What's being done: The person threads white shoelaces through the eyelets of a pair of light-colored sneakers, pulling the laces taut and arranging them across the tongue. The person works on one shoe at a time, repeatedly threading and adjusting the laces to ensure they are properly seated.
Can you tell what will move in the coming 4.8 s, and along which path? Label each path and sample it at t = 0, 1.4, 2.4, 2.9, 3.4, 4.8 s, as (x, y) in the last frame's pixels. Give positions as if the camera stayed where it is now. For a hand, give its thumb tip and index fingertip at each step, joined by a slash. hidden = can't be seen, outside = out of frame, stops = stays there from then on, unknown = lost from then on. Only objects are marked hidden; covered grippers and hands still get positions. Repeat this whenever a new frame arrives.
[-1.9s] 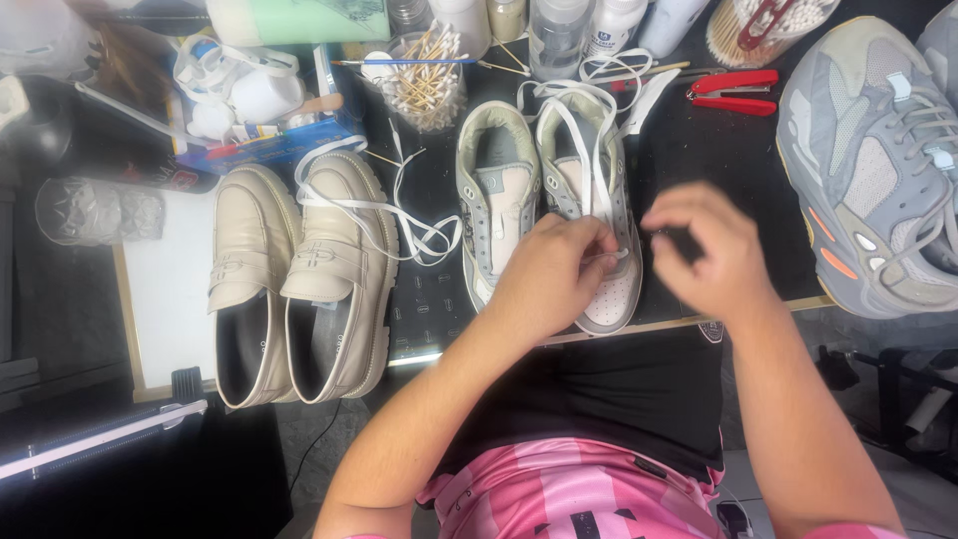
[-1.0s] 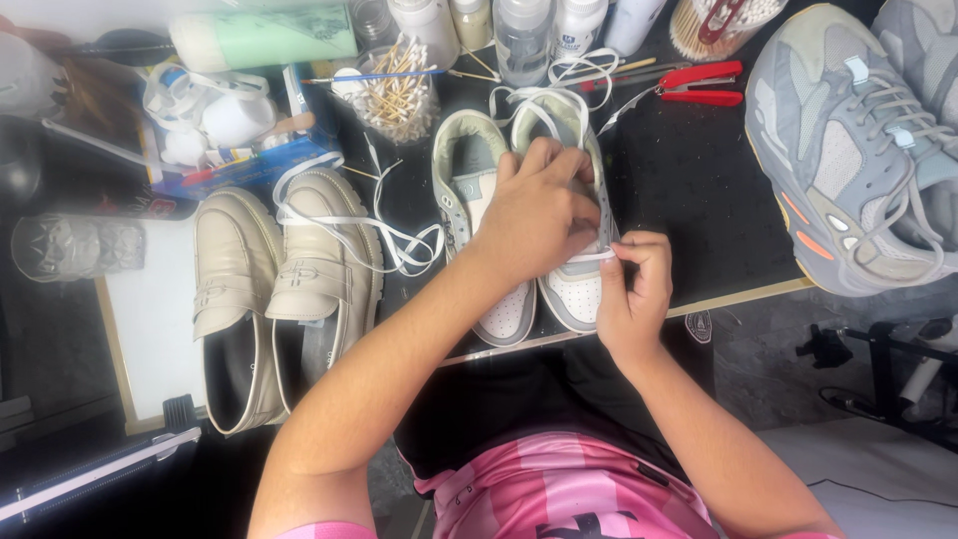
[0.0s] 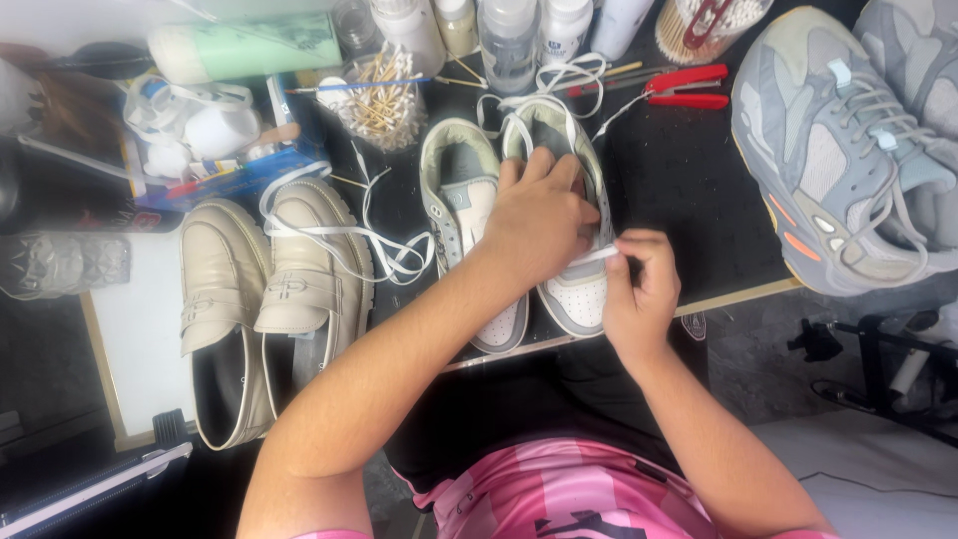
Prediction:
flat white shoelace: (590, 256) (567, 248) (551, 175) (551, 178) (557, 178) (542, 164)
left hand: (582, 246)/(594, 225) (572, 206)/(574, 197) (558, 280)/(554, 248) (558, 287)/(564, 249) (550, 271)/(548, 254) (557, 287)/(561, 246)
right hand: (613, 252)/(620, 248) (590, 267)/(587, 251) (556, 212)/(558, 198) (549, 205)/(562, 189) (559, 202)/(568, 196) (538, 181)/(549, 153)

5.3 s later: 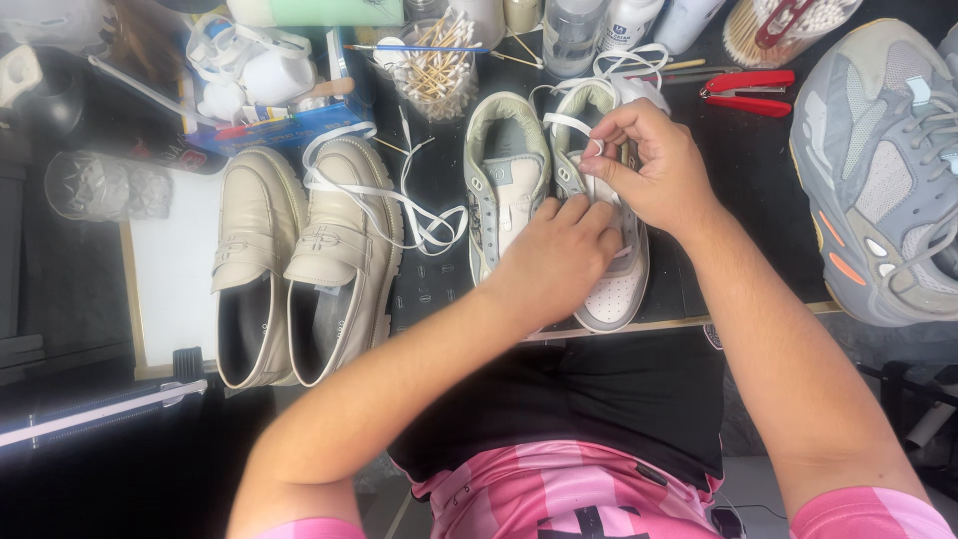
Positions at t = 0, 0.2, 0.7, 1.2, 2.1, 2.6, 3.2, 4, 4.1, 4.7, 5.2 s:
flat white shoelace: (593, 150) (596, 148) (598, 151) (599, 148) (606, 266) (611, 256) (589, 165) (598, 155) (601, 153) (608, 154) (623, 154)
left hand: (593, 258)/(602, 240) (579, 260)/(609, 239) (567, 259)/(598, 258) (578, 254)/(606, 238) (590, 277)/(607, 257) (578, 260)/(603, 251) (568, 259)/(580, 248) (581, 256)/(590, 248) (584, 256)/(587, 244) (594, 261)/(612, 239) (600, 270)/(600, 248)
right hand: (583, 163)/(599, 138) (587, 163)/(602, 137) (597, 173)/(595, 136) (596, 176)/(594, 128) (633, 273)/(631, 264) (623, 271)/(627, 259) (604, 215)/(585, 177) (611, 149)/(609, 141) (611, 148)/(612, 141) (611, 154)/(621, 143) (621, 143)/(633, 134)

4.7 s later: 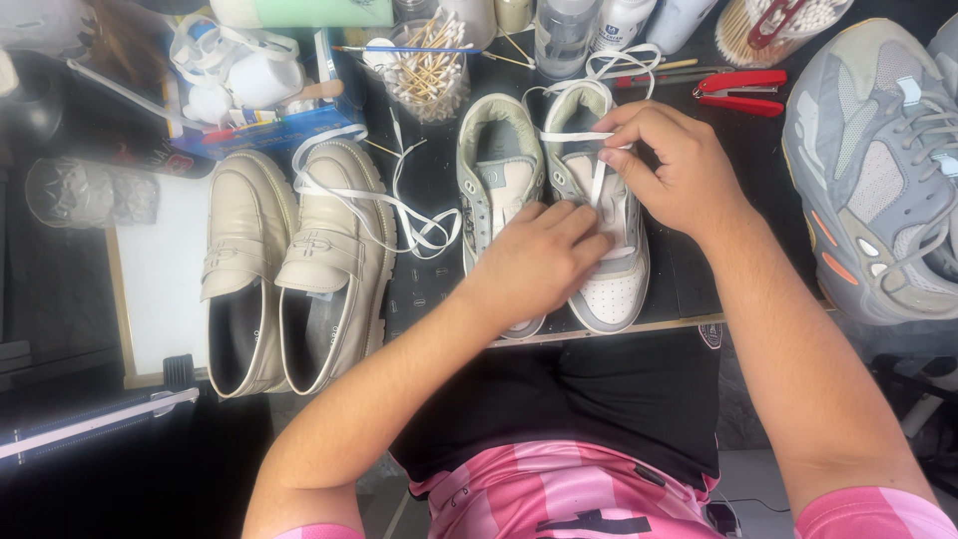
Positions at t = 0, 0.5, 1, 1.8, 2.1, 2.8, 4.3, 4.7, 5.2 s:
flat white shoelace: (603, 156) (618, 155) (621, 171) (594, 202) (595, 200) (642, 279) (609, 176) (610, 168) (611, 158)
left hand: (590, 263)/(608, 242) (597, 271)/(596, 249) (601, 270)/(601, 266) (576, 315)/(615, 271) (573, 288)/(609, 276) (602, 291)/(599, 278) (583, 280)/(567, 279) (585, 281)/(572, 276) (588, 283)/(577, 272)
right hand: (607, 156)/(616, 145) (616, 144)/(628, 136) (655, 261)/(629, 249) (655, 290)/(633, 272) (657, 276)/(630, 266) (678, 279)/(683, 266) (610, 185)/(621, 181) (608, 166)/(623, 167) (615, 133)/(631, 136)

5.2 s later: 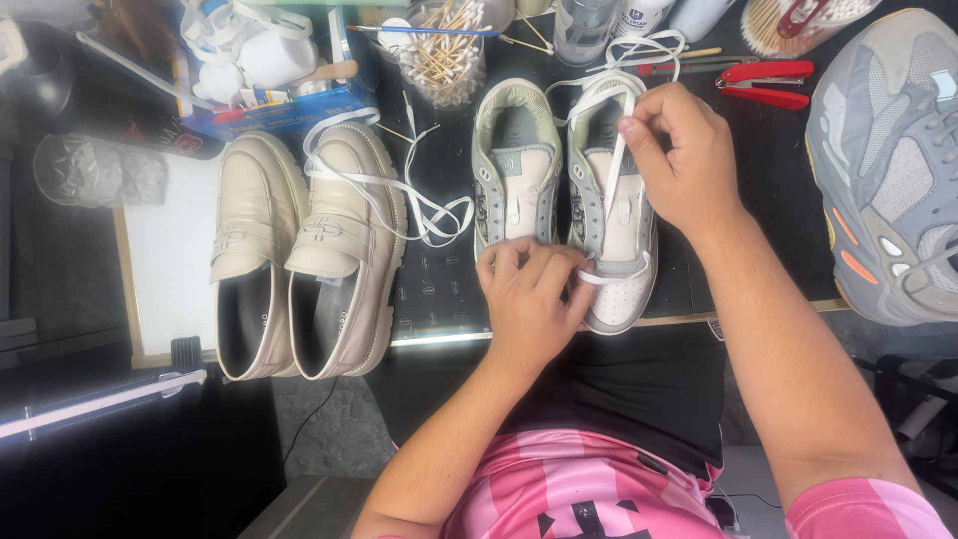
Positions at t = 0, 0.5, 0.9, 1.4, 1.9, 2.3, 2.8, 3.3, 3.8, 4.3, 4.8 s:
flat white shoelace: (620, 147) (620, 140) (635, 137) (646, 137) (650, 135) (636, 151) (639, 138) (637, 140) (641, 137) (637, 269) (632, 266)
left hand: (593, 274)/(581, 263) (592, 273)/(583, 262) (592, 270)/(585, 256) (593, 262)/(586, 245) (589, 261)/(584, 246) (601, 231)/(611, 210) (615, 231)/(624, 218) (616, 228)/(623, 209) (622, 236)/(633, 225) (629, 263)/(629, 253) (634, 246)/(635, 234)
right hand: (625, 120)/(642, 124) (628, 89)/(645, 93) (658, 75)/(670, 80) (689, 53)/(695, 74) (689, 56)/(699, 72) (670, 229)/(663, 221) (652, 268)/(651, 260) (661, 291)/(645, 281) (659, 270)/(632, 258) (655, 265)/(650, 258) (650, 274)/(649, 257)

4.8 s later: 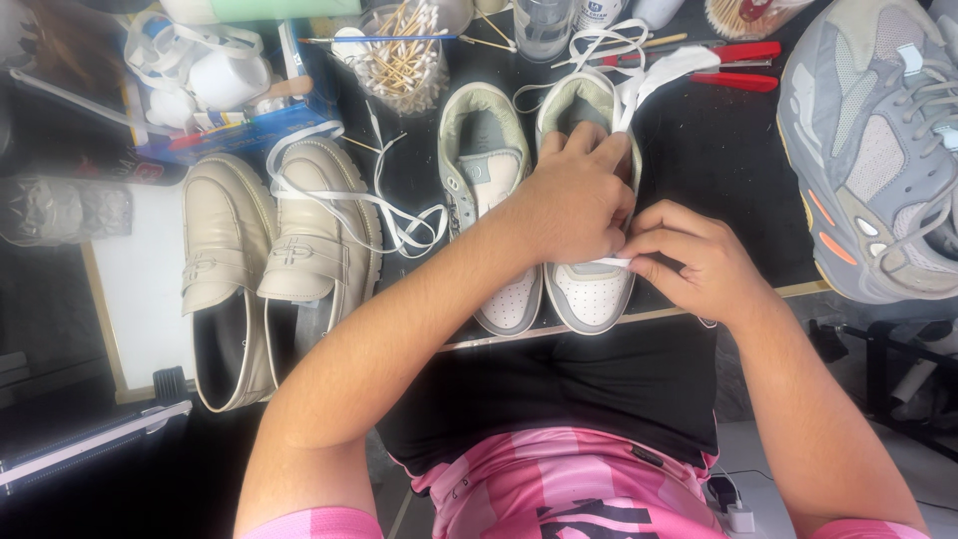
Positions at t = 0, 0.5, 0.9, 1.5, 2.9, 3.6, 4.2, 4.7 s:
flat white shoelace: (612, 262) (599, 254) (599, 253) (585, 168) (678, 236) (537, 231) (642, 235) (603, 257)
left hand: (612, 242)/(613, 229) (612, 228)/(599, 216) (605, 209)/(592, 200) (602, 145)/(606, 109) (573, 264)/(582, 247) (235, 196)/(212, 189) (619, 257)/(597, 239) (523, 258)/(521, 246)

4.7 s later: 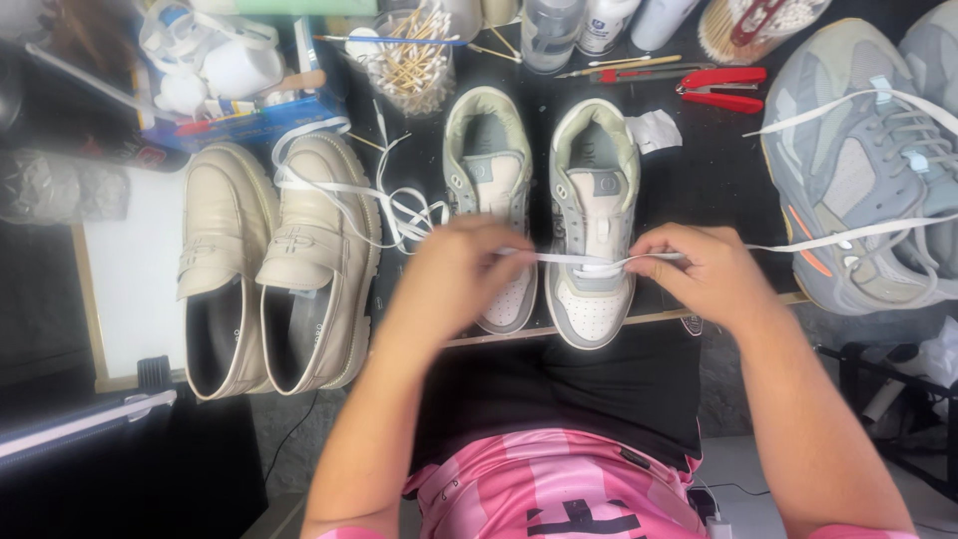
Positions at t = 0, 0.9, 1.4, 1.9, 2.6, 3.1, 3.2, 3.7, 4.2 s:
flat white shoelace: (602, 264) (611, 257) (556, 176) (565, 195) (570, 190) (575, 180) (578, 162) (632, 152) (593, 98)
left hand: (527, 260)/(524, 249) (198, 14)/(226, 45) (517, 148)/(519, 121) (553, 183)/(565, 110) (562, 196)/(561, 161) (538, 167)/(538, 141) (482, 103)/(479, 81) (380, 30)/outside (635, 205)/(635, 188)
right hand: (637, 265)/(642, 249) (795, 98)/(808, 94) (600, 156)/(606, 147) (596, 190)/(600, 180) (598, 192)/(604, 186) (620, 189)/(603, 186) (642, 187)/(610, 199) (743, 157)/(708, 204) (650, 66)/(617, 107)

